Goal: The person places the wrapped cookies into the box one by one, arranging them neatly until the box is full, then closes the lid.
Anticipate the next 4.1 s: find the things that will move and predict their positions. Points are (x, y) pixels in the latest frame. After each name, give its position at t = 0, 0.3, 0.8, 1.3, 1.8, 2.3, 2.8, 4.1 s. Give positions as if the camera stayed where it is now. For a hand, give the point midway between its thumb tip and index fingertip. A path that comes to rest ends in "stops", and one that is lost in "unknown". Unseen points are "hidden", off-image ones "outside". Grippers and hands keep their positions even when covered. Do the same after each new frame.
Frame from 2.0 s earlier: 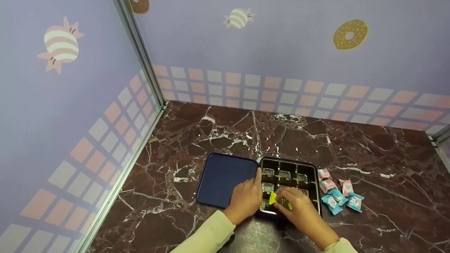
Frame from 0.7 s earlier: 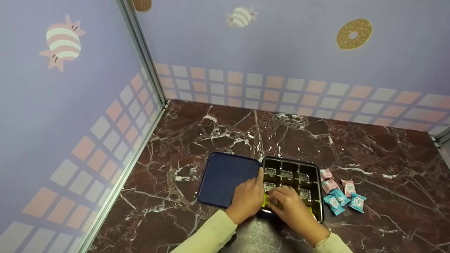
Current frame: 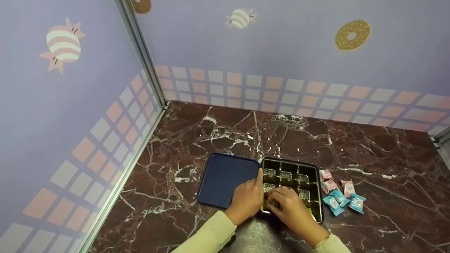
right hand: (266, 201) (268, 200) (275, 199) (284, 198) (292, 194) (306, 190) (322, 189) (333, 201)

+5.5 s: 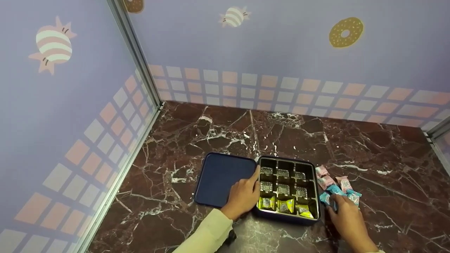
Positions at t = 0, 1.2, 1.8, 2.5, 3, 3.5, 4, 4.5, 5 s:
blue wrapped cookie: (328, 200) (327, 199) (329, 198) (328, 193) (325, 191) (319, 188) (311, 189) (306, 188) (303, 187)
right hand: (327, 199) (326, 199) (328, 197) (328, 193) (325, 191) (319, 189) (311, 189) (306, 188) (303, 188)

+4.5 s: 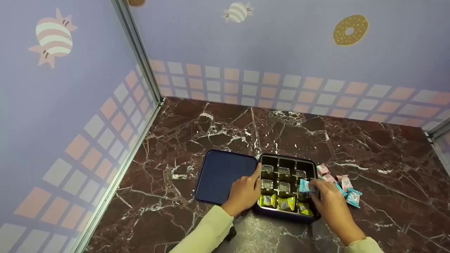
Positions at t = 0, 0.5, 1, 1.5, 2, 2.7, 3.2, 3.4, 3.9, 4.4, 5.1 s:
blue wrapped cookie: (340, 190) (340, 190) (340, 190) (340, 190) (340, 190) (340, 190) (340, 190) (340, 190) (334, 188) stops
right hand: (307, 186) (304, 186) (303, 184) (301, 184) (304, 183) (312, 183) (321, 183) (323, 184) (331, 186) (332, 186) (331, 190)

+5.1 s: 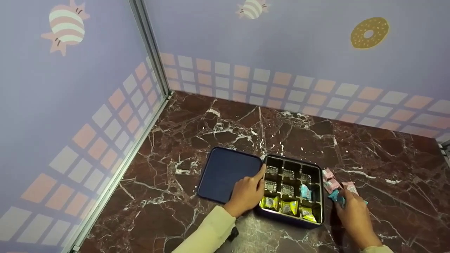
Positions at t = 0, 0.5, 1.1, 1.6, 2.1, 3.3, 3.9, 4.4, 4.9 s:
blue wrapped cookie: (337, 197) (336, 197) (335, 196) (336, 195) (335, 192) (333, 191) (329, 189) (324, 189) (320, 188)
right hand: (336, 196) (335, 198) (334, 196) (334, 195) (334, 191) (332, 191) (328, 189) (323, 188) (319, 188)

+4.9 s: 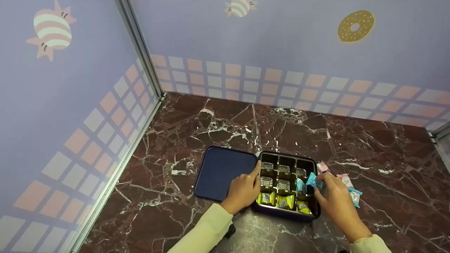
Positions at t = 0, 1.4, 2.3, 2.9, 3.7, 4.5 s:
blue wrapped cookie: (314, 181) (304, 180) (299, 180) (294, 180) (290, 180) (285, 181)
right hand: (313, 181) (304, 180) (298, 179) (292, 180) (288, 179) (285, 180)

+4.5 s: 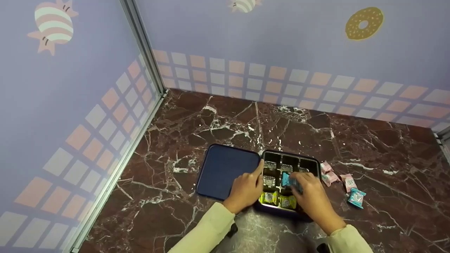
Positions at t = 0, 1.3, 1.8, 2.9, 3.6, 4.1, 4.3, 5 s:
right hand: (288, 180) (290, 180) (295, 180) (325, 186) (347, 190) (354, 192) stops

